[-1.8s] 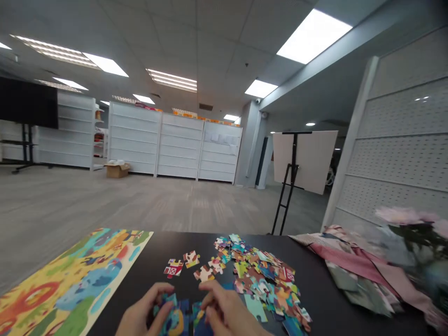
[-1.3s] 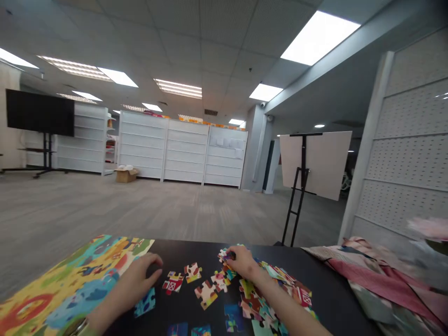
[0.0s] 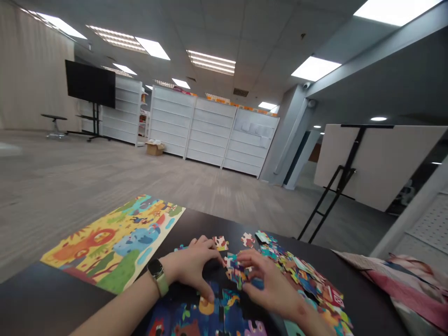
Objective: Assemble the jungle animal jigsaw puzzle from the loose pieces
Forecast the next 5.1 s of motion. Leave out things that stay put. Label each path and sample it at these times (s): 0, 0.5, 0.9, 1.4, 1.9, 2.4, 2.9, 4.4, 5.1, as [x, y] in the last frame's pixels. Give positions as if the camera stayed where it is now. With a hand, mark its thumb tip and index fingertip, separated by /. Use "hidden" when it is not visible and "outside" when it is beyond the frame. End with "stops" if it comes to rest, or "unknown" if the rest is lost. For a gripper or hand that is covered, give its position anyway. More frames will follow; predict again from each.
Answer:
purple puzzle piece: [255, 329] outside [262, 316] [264, 327] outside outside outside outside outside
blue and orange puzzle piece: [230, 303] [231, 309] [237, 308] [227, 313] [222, 316] [221, 315] [223, 314] [226, 320] [222, 317]
dark blue and teal puzzle piece: [232, 322] outside outside [247, 333] [243, 327] [248, 325] [247, 326] [243, 313] [241, 317]
left hand: [212, 308]/[223, 268] [204, 298]/[216, 258] [200, 296]/[215, 258] [206, 298]/[216, 260] [217, 328]/[231, 265] [218, 325]/[229, 265] [219, 328]/[228, 266] [221, 335]/[235, 273] [220, 334]/[232, 267]
right hand: [249, 285]/[237, 262] [243, 335]/[231, 298] [255, 324]/[239, 309] [246, 321]/[231, 318] [242, 323]/[222, 295] outside/[233, 297] [246, 332]/[235, 295] [250, 317]/[238, 290] [245, 307]/[233, 290]

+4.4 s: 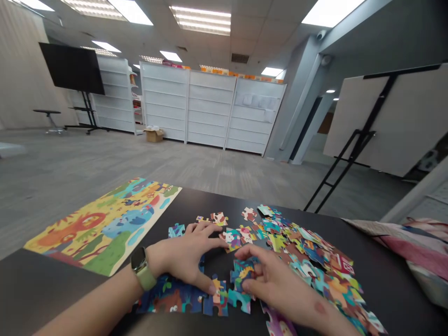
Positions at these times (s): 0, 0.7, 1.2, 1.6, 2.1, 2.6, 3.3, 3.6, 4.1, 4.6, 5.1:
purple puzzle piece: [279, 324] [279, 324] [279, 324] [279, 324] [279, 324] [279, 324] [279, 322] [270, 309] [254, 303] [252, 302] [257, 305]
dark blue and teal puzzle piece: [241, 286] [237, 290] [235, 293] [231, 294] stops
left hand: [215, 308]/[232, 247] [214, 307]/[229, 241] [213, 309]/[228, 241] [213, 305]/[228, 238] [214, 317]/[229, 243] [213, 314]/[231, 242] [212, 315]/[228, 271] [211, 318]/[228, 270] [211, 319]/[227, 270] [211, 323]/[229, 270] [211, 308]/[227, 269]
right hand: [247, 290]/[235, 263] [242, 281]/[229, 264] [240, 311]/[231, 273] [237, 314]/[228, 281] [246, 267]/[233, 256] [234, 260]/[224, 255] outside/[267, 300] [285, 331]/[263, 299] [257, 315]/[248, 302] [252, 289]/[242, 282] [241, 241]/[237, 226]

